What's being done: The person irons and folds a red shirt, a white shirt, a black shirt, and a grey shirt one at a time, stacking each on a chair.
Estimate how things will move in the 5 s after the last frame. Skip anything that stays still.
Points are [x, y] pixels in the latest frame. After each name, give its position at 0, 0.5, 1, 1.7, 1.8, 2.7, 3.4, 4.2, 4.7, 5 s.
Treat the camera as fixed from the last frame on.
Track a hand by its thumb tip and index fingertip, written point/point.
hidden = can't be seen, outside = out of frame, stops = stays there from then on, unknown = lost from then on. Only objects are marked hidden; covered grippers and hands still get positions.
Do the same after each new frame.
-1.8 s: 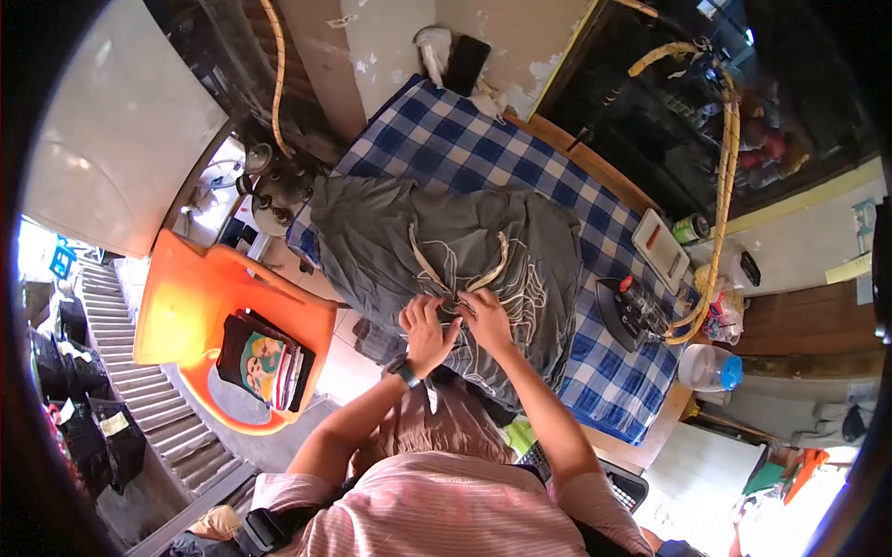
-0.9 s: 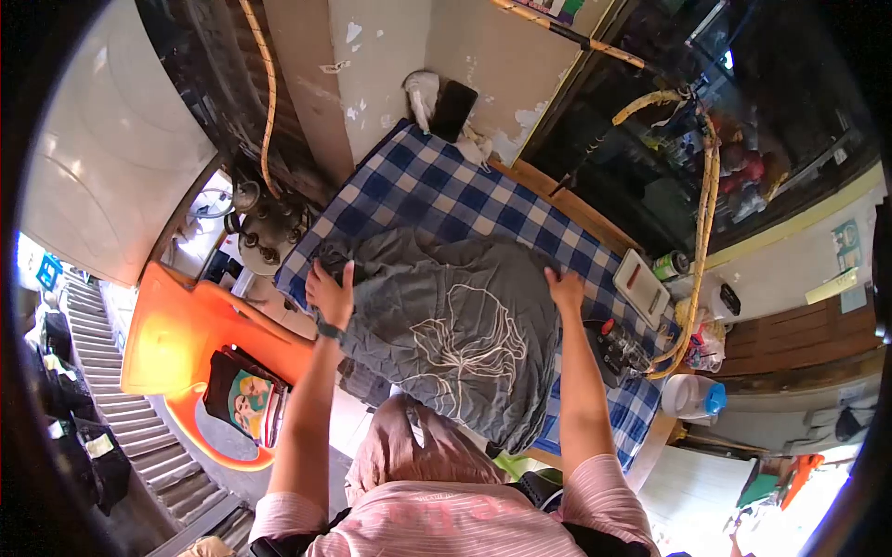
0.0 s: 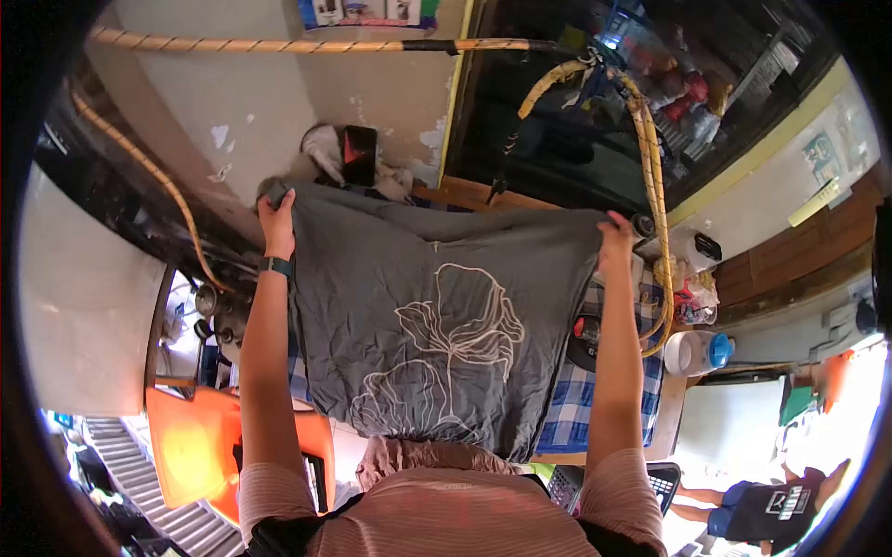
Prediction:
grey shirt with white flower print: [439, 323] [434, 320] [435, 332] [465, 348] [465, 348] [469, 340] [487, 336] [459, 333] [432, 324] [416, 324]
black steam iron: [584, 338] [584, 338] [584, 338] [588, 340] [586, 339] [532, 419] [553, 293] [496, 269] [490, 264] [494, 309]
left hand: [290, 184]/[281, 184] [332, 217]/[321, 204] [310, 367]/[302, 368] [462, 405]/[462, 394] [504, 407]/[513, 398] [563, 252]/[565, 234] [520, 227]/[509, 220] [471, 219]/[461, 215] [406, 224]/[401, 213] [409, 220]/[412, 213]
right hand: [603, 218]/[610, 212] [548, 239]/[560, 228] [548, 416]/[553, 424] [612, 336]/[626, 310] [604, 344]/[601, 311] [547, 421]/[573, 409] [571, 273]/[578, 283] [509, 244]/[517, 257] [486, 239]/[504, 241] [486, 287]/[500, 294]

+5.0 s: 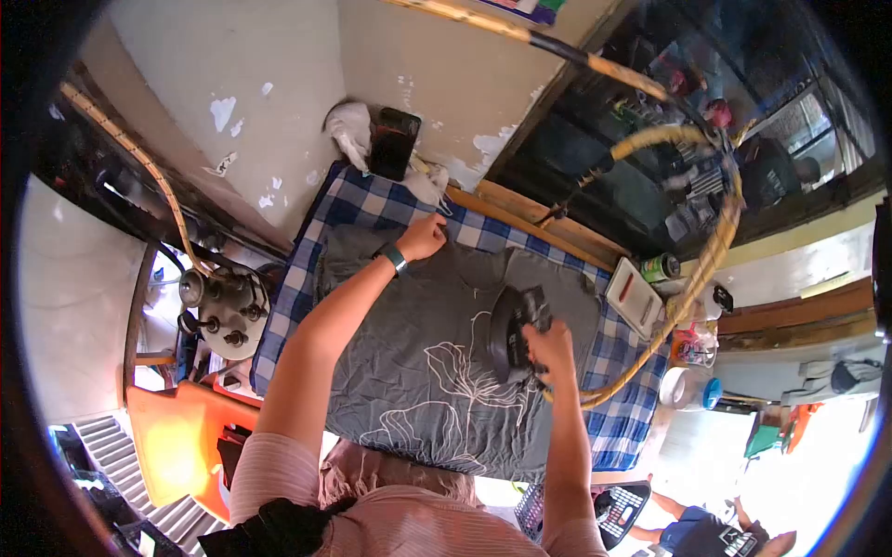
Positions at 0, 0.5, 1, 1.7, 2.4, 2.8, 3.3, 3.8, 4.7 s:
grey shirt with white flower print: [446, 355] [408, 356] [386, 358] [371, 365] [373, 363] [376, 389] [390, 361] [415, 390] [451, 370]
black steam iron: [519, 334] [429, 274] [357, 255] [331, 294] [305, 375] [395, 297] [342, 434] [507, 336] [618, 399]
left hand: [441, 229]/[444, 221] [393, 222]/[382, 215] [315, 228]/[306, 218] [293, 337]/[283, 343] [248, 399]/[248, 398] [299, 405]/[285, 404] [277, 397]/[281, 403] [279, 399]/[284, 404] [280, 395]/[283, 388]
right hand: [526, 324]/[535, 330] [425, 257]/[448, 257] [339, 244]/[366, 239] [311, 283]/[329, 279] [287, 388]/[297, 370] [378, 293]/[397, 255] [336, 460]/[332, 434] [508, 331]/[521, 329] [630, 391]/[635, 390]

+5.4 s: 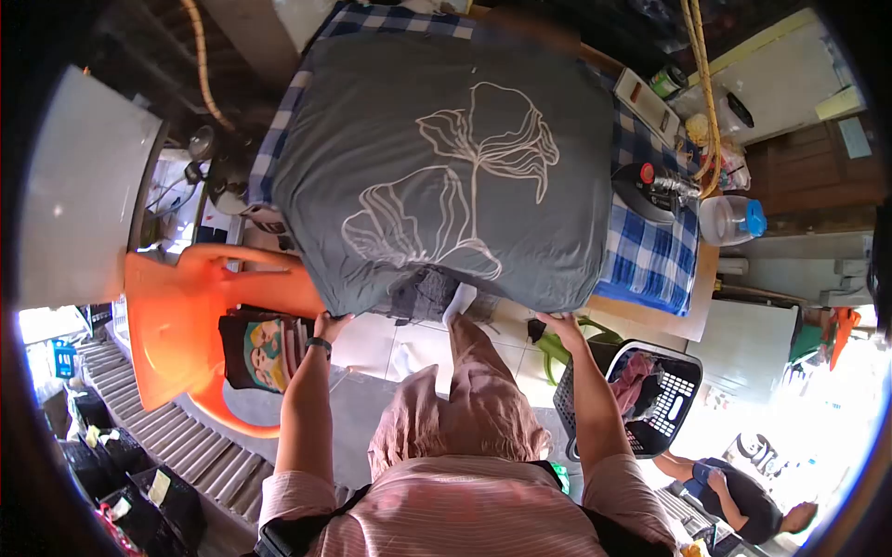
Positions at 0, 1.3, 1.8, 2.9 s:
grey shirt with white flower print: [443, 174] [420, 292] [455, 136] outside
left hand: [351, 312]/[344, 307] [247, 350]/[257, 333] [287, 192]/[315, 200] unknown
right hand: [541, 310]/[545, 298] [554, 414]/[554, 413] [575, 276]/[579, 282] unknown

